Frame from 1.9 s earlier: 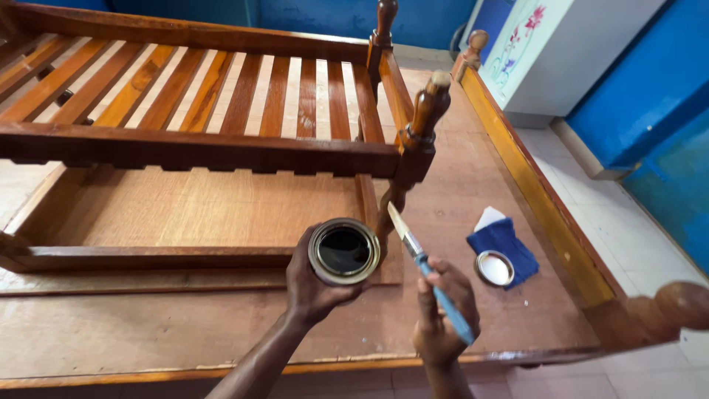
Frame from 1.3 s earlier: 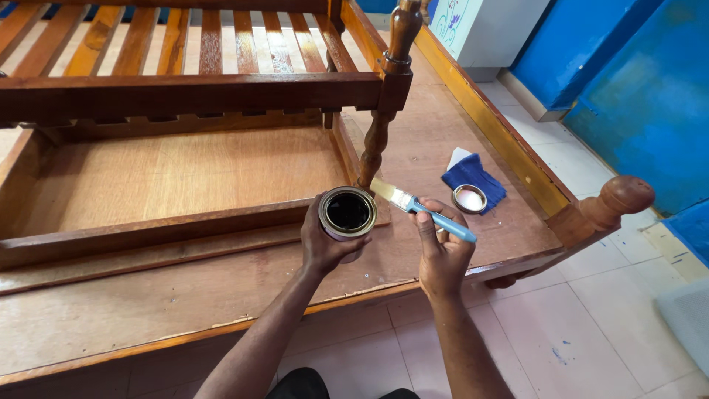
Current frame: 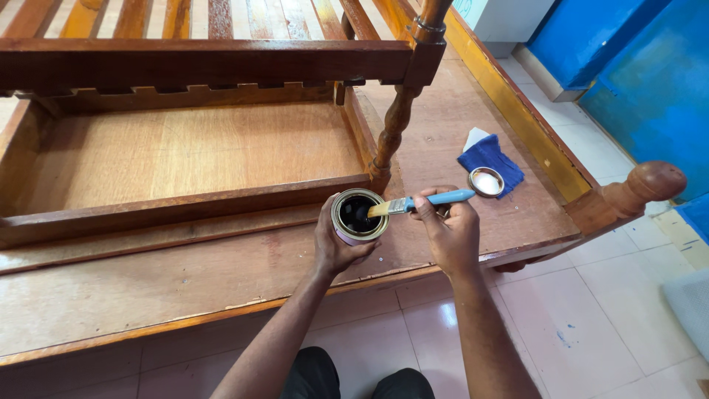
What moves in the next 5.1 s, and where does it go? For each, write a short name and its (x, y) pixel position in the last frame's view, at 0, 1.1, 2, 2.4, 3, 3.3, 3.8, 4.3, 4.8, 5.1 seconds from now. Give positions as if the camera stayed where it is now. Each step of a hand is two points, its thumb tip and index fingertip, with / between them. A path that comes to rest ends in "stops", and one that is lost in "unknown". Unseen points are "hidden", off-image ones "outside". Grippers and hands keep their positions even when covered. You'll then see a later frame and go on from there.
open tin of dark varnish: (359, 217) (356, 218) (357, 215) (346, 183) (336, 151) (329, 152) (326, 147) (324, 151) stops
paintbrush with blue handle: (419, 202) (460, 163) (405, 154) (417, 160) (419, 159) (411, 151) (415, 142) (408, 139) (419, 143) (385, 172)
left hand: (378, 241)/(336, 193) (374, 244)/(333, 195) (375, 242)/(333, 190) (367, 213)/(323, 155) (360, 178)/(317, 127) (353, 177)/(308, 126) (348, 175)/(299, 124) (349, 177)/(302, 128) stops
right hand: (419, 199)/(421, 197) (456, 182)/(469, 176) (402, 174)/(400, 165) (411, 180)/(410, 171) (413, 179)/(414, 170) (403, 168)/(403, 159) (405, 159)/(403, 148) (398, 153)/(396, 143) (410, 156)/(412, 147) (381, 188)/(376, 179)

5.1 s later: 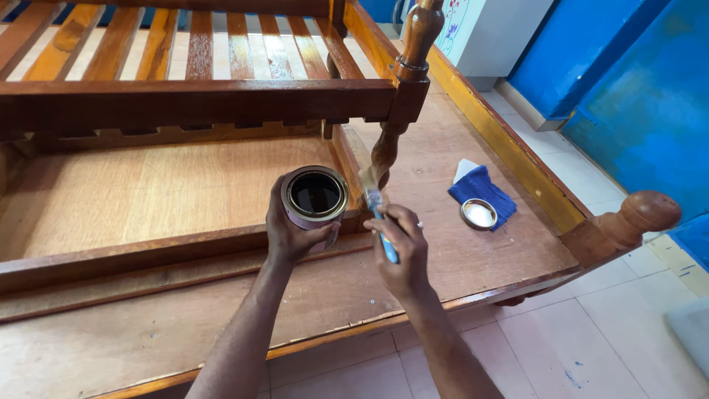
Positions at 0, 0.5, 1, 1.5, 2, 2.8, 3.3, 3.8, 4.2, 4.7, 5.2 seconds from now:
paintbrush with blue handle: (378, 214) (396, 197) (429, 186) (417, 187) (397, 197) (437, 198) (417, 193) (414, 202) (397, 210) (402, 211) (405, 218)
right hand: (374, 231)/(369, 222) (387, 209)/(384, 206) (428, 199)/(430, 195) (418, 195)/(420, 188) (392, 209)/(393, 199) (433, 200)/(435, 194) (411, 207)/(415, 198) (407, 210)/(412, 199) (392, 218)/(394, 210) (395, 218)/(398, 209) (401, 225)/(402, 217)

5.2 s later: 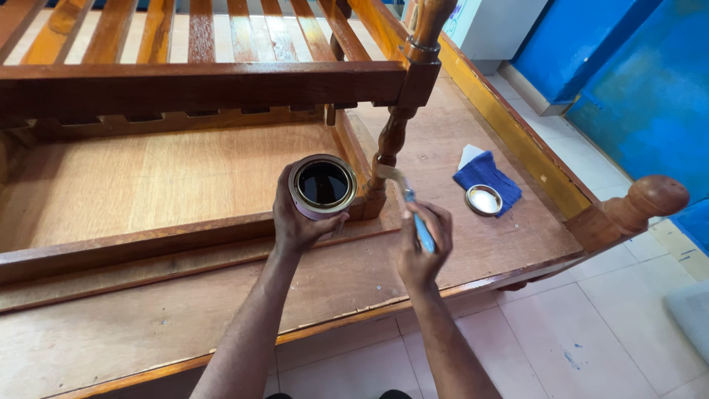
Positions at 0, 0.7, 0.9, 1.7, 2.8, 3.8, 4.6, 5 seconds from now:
paintbrush with blue handle: (411, 205) (378, 224) (400, 213) (397, 175) (431, 194) (387, 207) (383, 187) (405, 196)
right hand: (407, 212)/(408, 203) (374, 240)/(375, 229) (399, 220)/(400, 213) (394, 167)/(395, 170) (425, 209)/(431, 204) (385, 213)/(389, 202) (373, 196)/(380, 184) (396, 201)/(404, 190)

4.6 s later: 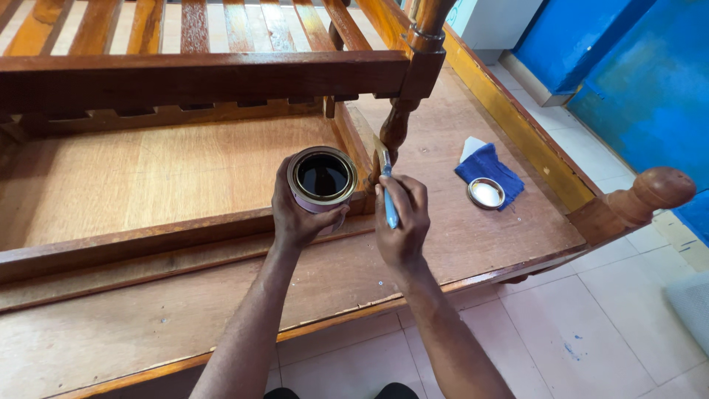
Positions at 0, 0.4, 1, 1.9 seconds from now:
paintbrush with blue handle: (387, 183) (410, 192) (394, 189) (396, 180)
right hand: (377, 192)/(383, 180) (400, 197)/(408, 185) (392, 208)/(380, 190) (396, 196)/(389, 181)

